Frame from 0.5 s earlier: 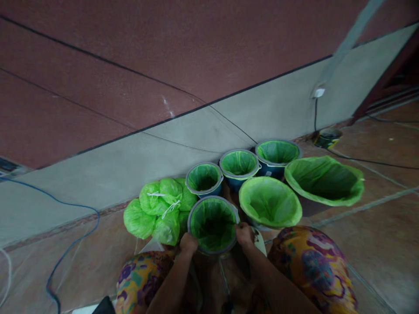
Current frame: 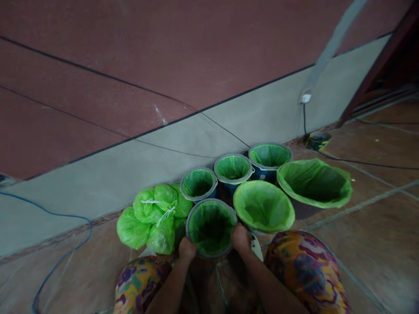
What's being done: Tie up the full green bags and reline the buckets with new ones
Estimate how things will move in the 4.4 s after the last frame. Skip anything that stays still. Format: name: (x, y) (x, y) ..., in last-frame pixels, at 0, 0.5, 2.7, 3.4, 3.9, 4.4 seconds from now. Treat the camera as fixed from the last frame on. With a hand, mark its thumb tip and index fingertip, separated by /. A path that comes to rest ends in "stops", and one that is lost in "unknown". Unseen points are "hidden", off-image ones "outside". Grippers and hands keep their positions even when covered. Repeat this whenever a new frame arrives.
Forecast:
grey-rimmed bucket with green liner: (211, 229) (213, 228) (212, 218) stops
right hand: (237, 232)/(235, 231) (237, 231)/(236, 232) (214, 181)/(216, 181) (233, 183)/(232, 182) (233, 180)/(232, 180) (249, 167)/(252, 168)

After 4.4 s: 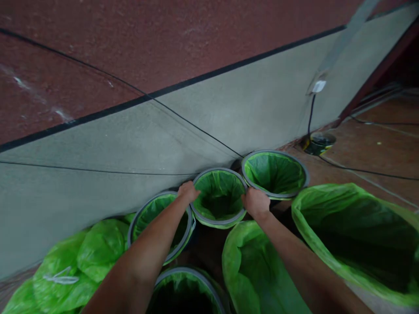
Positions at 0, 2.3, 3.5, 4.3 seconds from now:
grey-rimmed bucket with green liner: (183, 296) hidden outside outside
right hand: (245, 195)/(249, 196) (299, 170)/(301, 172) (207, 300)/(206, 295) outside/(211, 313)

